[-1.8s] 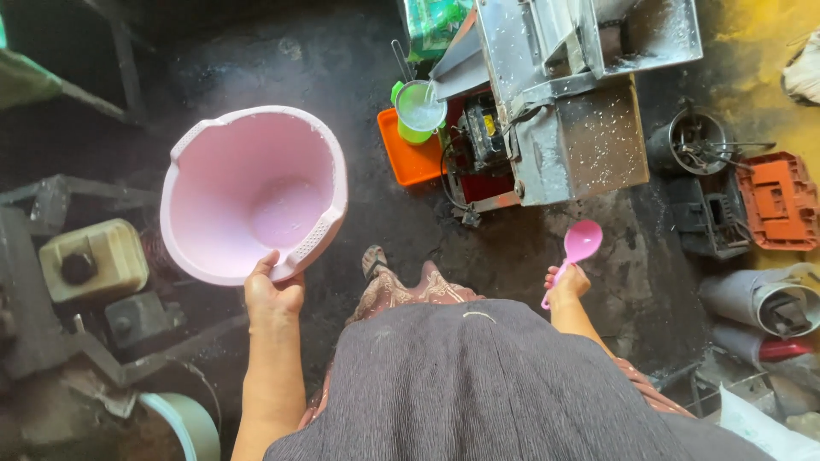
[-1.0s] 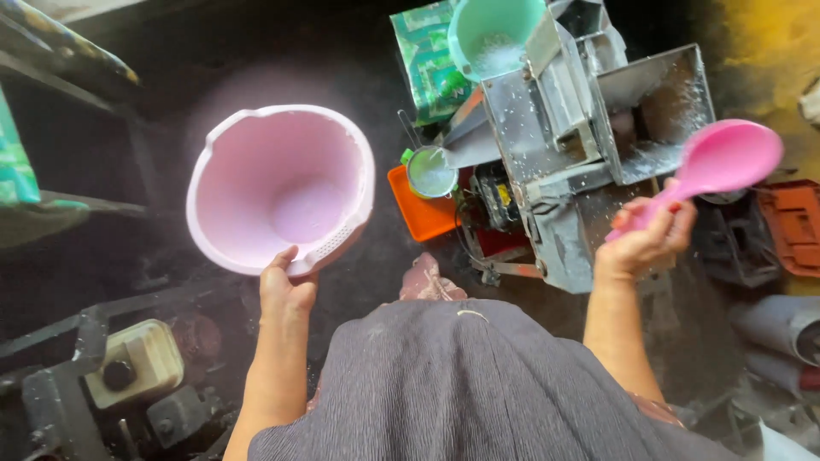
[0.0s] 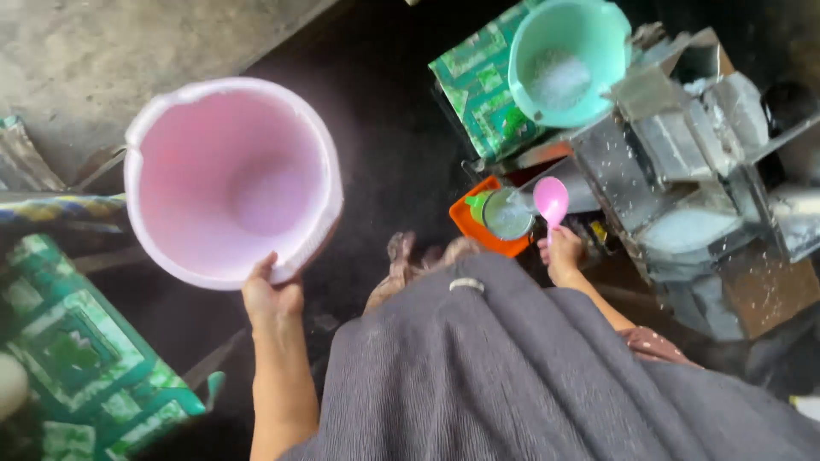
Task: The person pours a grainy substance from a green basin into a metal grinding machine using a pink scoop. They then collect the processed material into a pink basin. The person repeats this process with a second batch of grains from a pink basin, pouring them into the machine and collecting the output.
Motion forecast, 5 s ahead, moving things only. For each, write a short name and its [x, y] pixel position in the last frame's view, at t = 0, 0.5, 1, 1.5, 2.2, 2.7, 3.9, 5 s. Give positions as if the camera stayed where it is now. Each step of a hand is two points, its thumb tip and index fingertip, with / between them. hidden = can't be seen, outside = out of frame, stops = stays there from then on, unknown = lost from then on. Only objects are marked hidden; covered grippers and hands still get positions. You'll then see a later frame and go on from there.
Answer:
pink plastic basin: [233, 183] [281, 13] outside outside outside outside outside outside
pink plastic scoop: [551, 206] [550, 146] [597, 41] [577, 85] [567, 83] [583, 77] [566, 117] [497, 189]
left hand: [273, 255]/[273, 255] [288, 80]/[285, 88] outside outside outside outside outside outside
right hand: [554, 232]/[551, 228] [555, 156]/[550, 158] [597, 62]/[591, 67] [560, 102]/[562, 106] [556, 95]/[554, 102] [563, 98]/[576, 96] [538, 135]/[554, 136] [469, 194]/[482, 204]

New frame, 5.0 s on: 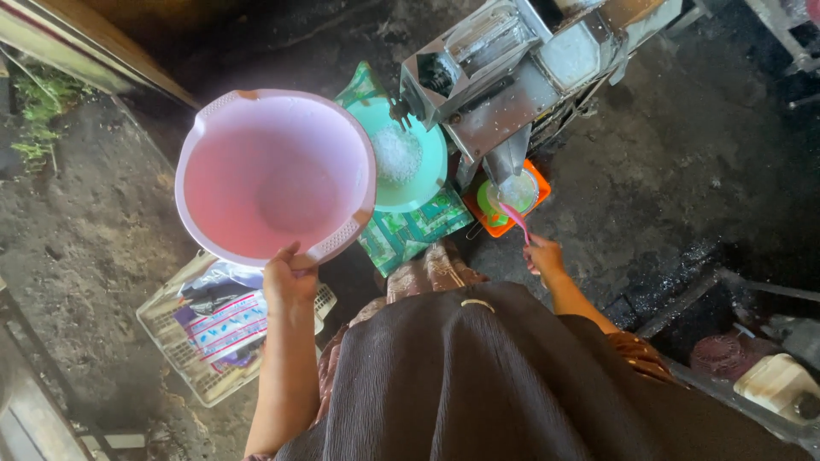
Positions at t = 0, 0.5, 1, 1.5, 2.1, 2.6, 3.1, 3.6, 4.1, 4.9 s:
pink plastic basin: [275, 178] [265, 197] [297, 218] [344, 218] [370, 215] [334, 231] [313, 217] [311, 195] [315, 177] [271, 220]
pink plastic scoop: [515, 219] [503, 207] [535, 211] [585, 233] [579, 180] [538, 205] [527, 207] [540, 212] [494, 144] [426, 139]
left hand: [295, 244]/[288, 251] [288, 254]/[282, 263] [323, 267]/[318, 274] [368, 273]/[364, 280] [391, 269]/[385, 280] [360, 276]/[360, 281] [337, 264]/[335, 268] [335, 248]/[328, 252] [334, 248]/[327, 254] [298, 261]/[294, 272]
right hand: [524, 248]/[528, 233] [515, 236]/[519, 220] [551, 237]/[551, 221] [597, 258]/[596, 244] [584, 205]/[585, 191] [551, 229]/[552, 217] [541, 231]/[542, 218] [553, 236]/[554, 223] [512, 177]/[513, 159] [429, 163]/[432, 157]

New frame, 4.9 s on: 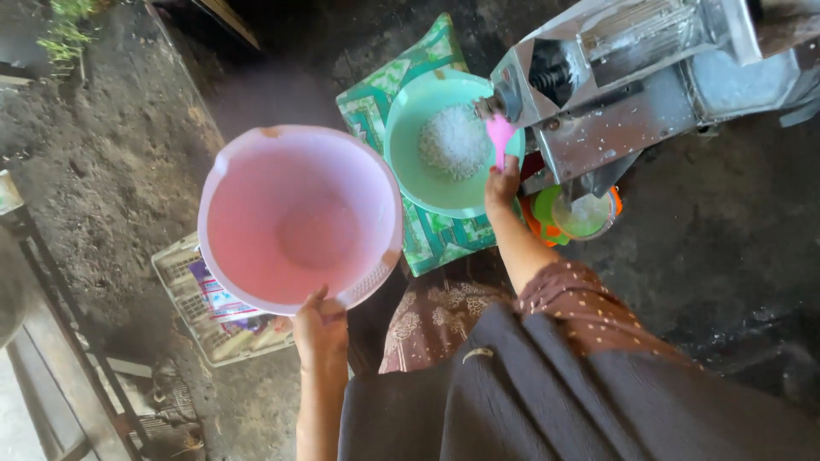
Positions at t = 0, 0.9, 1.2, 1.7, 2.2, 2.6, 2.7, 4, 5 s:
pink plastic basin: [301, 220] [337, 170] [339, 175] [338, 160] [342, 154] [351, 149] [352, 149] [365, 101] [462, 147]
pink plastic scoop: [500, 136] [503, 124] [502, 131] [507, 128] [488, 138] [482, 147] [484, 150] [529, 152] outside
green plastic basin: [454, 142] [454, 142] [454, 142] [454, 142] [454, 142] [454, 142] [454, 142] [453, 148] [780, 305]
left hand: [323, 276]/[317, 288] [359, 235]/[339, 226] [360, 233]/[340, 225] [358, 219]/[341, 221] [362, 217]/[332, 215] [371, 215]/[335, 210] [372, 214]/[334, 210] [361, 173]/[327, 141] [485, 210]/[476, 194]
right hand: [495, 165]/[501, 159] [499, 131]/[494, 131] [498, 135]/[484, 149] [509, 123]/[495, 133] [505, 115]/[490, 123] [502, 111]/[485, 124] [499, 122]/[481, 137] [497, 192]/[502, 194] [728, 389]/[740, 384]

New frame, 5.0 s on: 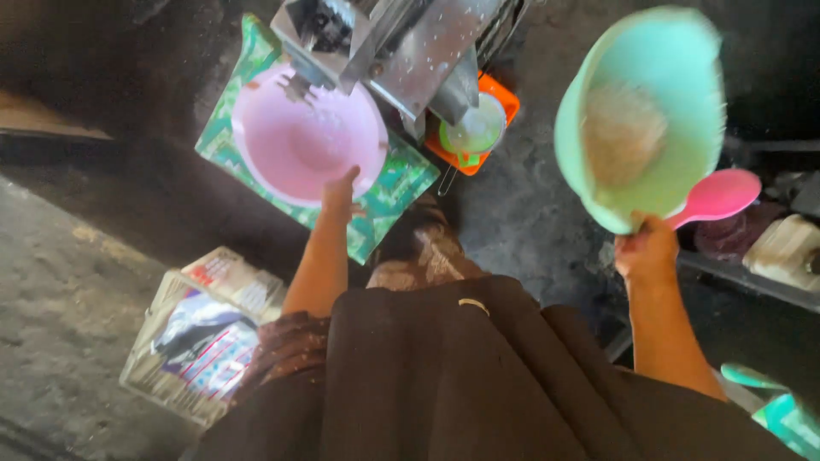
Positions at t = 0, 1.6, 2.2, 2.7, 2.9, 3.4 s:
pink plastic basin: [309, 136] [361, 70] stops
pink plastic scoop: [714, 199] outside outside outside outside outside
green plastic basin: [641, 122] outside outside outside outside outside
left hand: [364, 180]/[354, 168] outside outside outside outside outside
right hand: [634, 216]/[643, 206] [600, 27]/[584, 17] outside outside outside outside

